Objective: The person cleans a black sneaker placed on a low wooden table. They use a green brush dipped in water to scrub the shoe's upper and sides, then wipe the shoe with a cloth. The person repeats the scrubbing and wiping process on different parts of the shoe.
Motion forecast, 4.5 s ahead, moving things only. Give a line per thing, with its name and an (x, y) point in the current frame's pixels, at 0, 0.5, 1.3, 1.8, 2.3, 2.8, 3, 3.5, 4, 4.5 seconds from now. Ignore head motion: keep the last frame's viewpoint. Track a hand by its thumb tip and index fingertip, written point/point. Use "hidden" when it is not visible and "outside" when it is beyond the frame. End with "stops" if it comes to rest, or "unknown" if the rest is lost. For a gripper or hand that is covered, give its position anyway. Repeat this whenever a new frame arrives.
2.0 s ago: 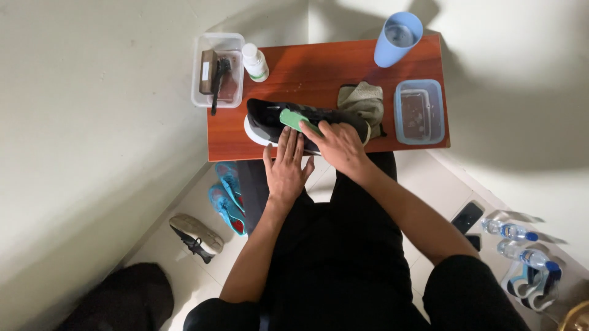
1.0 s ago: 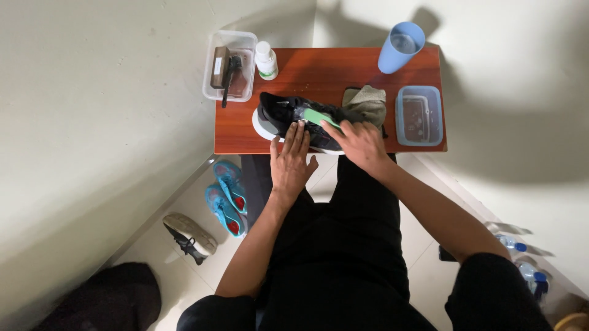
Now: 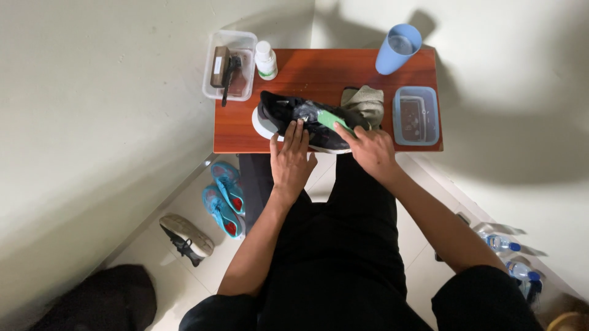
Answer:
green scrub brush: (335, 122) (327, 121) (333, 129) (309, 120) (314, 117) (333, 127) (313, 122) (338, 133) (318, 119) (310, 104)
right hand: (356, 135)/(333, 124) (351, 134)/(327, 122) (354, 143)/(332, 128) (327, 133)/(308, 119) (340, 128)/(312, 115) (355, 141)/(331, 124) (330, 134)/(312, 122) (357, 147)/(338, 130) (340, 131)/(321, 123) (329, 117)/(309, 104)

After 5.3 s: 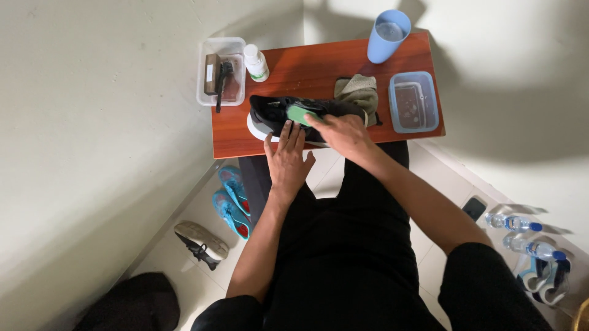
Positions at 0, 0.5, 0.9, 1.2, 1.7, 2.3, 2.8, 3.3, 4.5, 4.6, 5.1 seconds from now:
green scrub brush: (305, 117) (303, 110) (315, 117) (302, 117) (294, 116) (298, 103) (310, 114) (320, 119) stops
right hand: (322, 127)/(304, 117) (322, 116)/(300, 106) (332, 128)/(315, 116) (319, 126)/(303, 116) (307, 126)/(292, 115) (313, 112)/(296, 99) (329, 125)/(310, 112) (338, 132)/(322, 120) (342, 135)/(322, 120) (337, 132)/(317, 117) (340, 127)/(321, 117)

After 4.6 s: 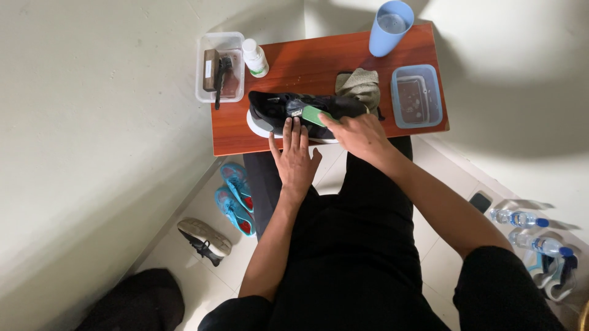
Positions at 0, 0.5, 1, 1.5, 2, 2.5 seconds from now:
green scrub brush: (319, 118) (321, 116) (309, 107) (301, 94) (306, 101) (331, 87)
left hand: (313, 151)/(304, 127) (313, 151)/(304, 126) (311, 151)/(303, 126) (311, 152)/(302, 127) (311, 152)/(303, 127) (326, 135)/(320, 121)
right hand: (338, 129)/(317, 113) (340, 124)/(321, 113) (332, 114)/(307, 105) (319, 105)/(299, 92) (326, 110)/(304, 100) (343, 104)/(333, 84)

